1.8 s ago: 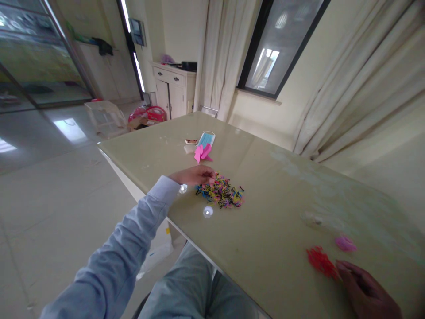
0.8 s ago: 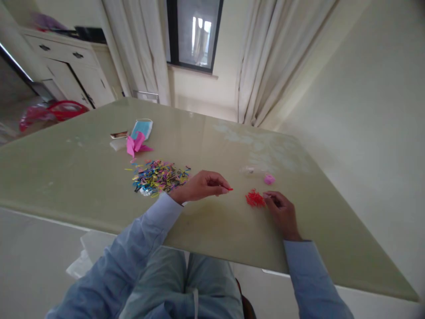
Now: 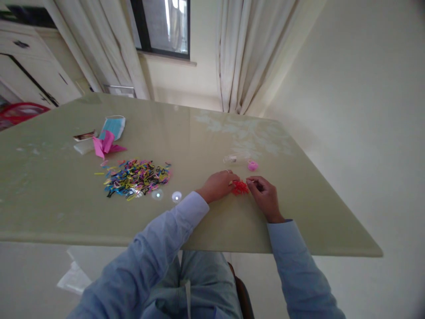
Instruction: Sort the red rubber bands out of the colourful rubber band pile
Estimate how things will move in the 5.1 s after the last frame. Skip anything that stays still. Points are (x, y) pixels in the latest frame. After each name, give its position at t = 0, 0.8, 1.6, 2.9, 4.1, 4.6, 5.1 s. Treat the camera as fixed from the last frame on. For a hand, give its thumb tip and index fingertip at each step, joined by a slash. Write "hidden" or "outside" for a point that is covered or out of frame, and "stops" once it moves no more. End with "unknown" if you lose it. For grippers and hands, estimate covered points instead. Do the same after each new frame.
red rubber band: hidden hidden hidden hidden (146, 168) (162, 173) (231, 181)
left hand: (235, 184)/(238, 184) (189, 201)/(192, 201) (185, 200)/(190, 198) (186, 199)/(190, 199) (160, 183)/(167, 183) (174, 191)/(179, 192) (172, 191)/(176, 192)
right hand: (247, 181)/(247, 181) (246, 182)/(246, 182) (158, 164)/(159, 161) (151, 165)/(151, 166) (143, 168)/(148, 167) (161, 172)/(166, 172) (231, 180)/(233, 180)

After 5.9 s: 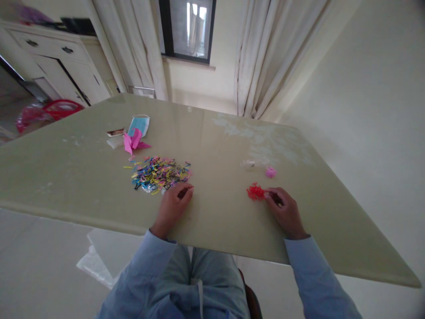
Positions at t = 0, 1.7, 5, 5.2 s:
left hand: (192, 189)/(193, 189) (148, 161)/(146, 165) (159, 165)/(162, 163) (155, 164)/(159, 164)

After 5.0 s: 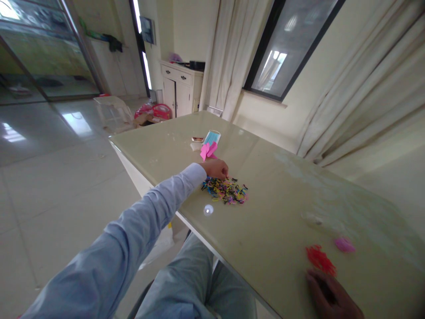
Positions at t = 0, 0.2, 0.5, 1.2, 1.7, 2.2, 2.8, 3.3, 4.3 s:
red rubber band: (227, 178) (226, 176) (225, 176) (258, 201) (297, 235) (313, 251) (316, 256) (318, 251) hidden
left hand: (222, 178)/(224, 177) (221, 176)/(222, 177) (217, 174)/(222, 177) (256, 199)/(257, 196) (297, 239)/(293, 233) (316, 254)/(309, 251) (320, 257)/(311, 260) (323, 254)/(319, 254) (260, 225)/(261, 224)

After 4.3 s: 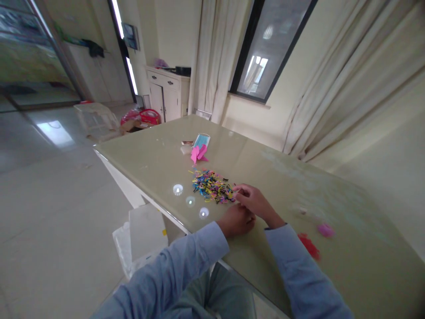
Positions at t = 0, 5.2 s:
right hand: (236, 193)/(233, 192) (214, 179)/(209, 179)

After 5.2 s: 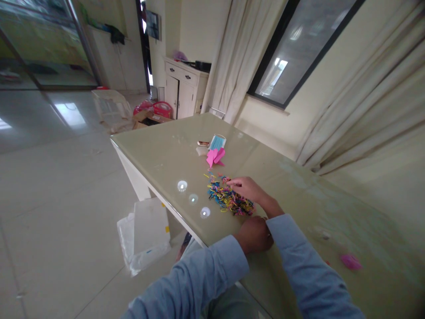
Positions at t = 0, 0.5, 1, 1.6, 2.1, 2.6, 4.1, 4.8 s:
red rubber band: hidden hidden (231, 182) (304, 243) (333, 273) hidden hidden hidden
right hand: (231, 187)/(224, 185) (226, 183)/(225, 187) (234, 181)/(233, 183) (309, 239)/(307, 243) (338, 275)/(331, 271) (337, 291)/(329, 284) (316, 294)/(311, 288) (315, 293)/(311, 287)

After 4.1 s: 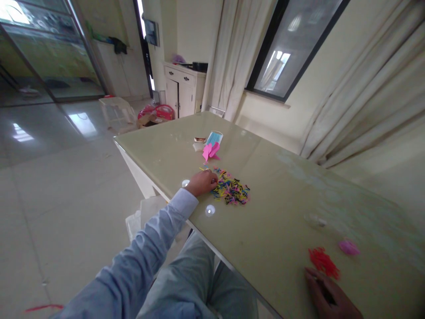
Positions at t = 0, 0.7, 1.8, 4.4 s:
red rubber band: hidden (223, 182) (314, 250) hidden
left hand: (215, 183)/(216, 183) (221, 182)/(219, 184) (309, 245)/(309, 250) (276, 228)/(278, 222)
right hand: (308, 277)/(306, 274) (307, 276)/(306, 272) (311, 275)/(304, 271) (240, 188)/(236, 188)

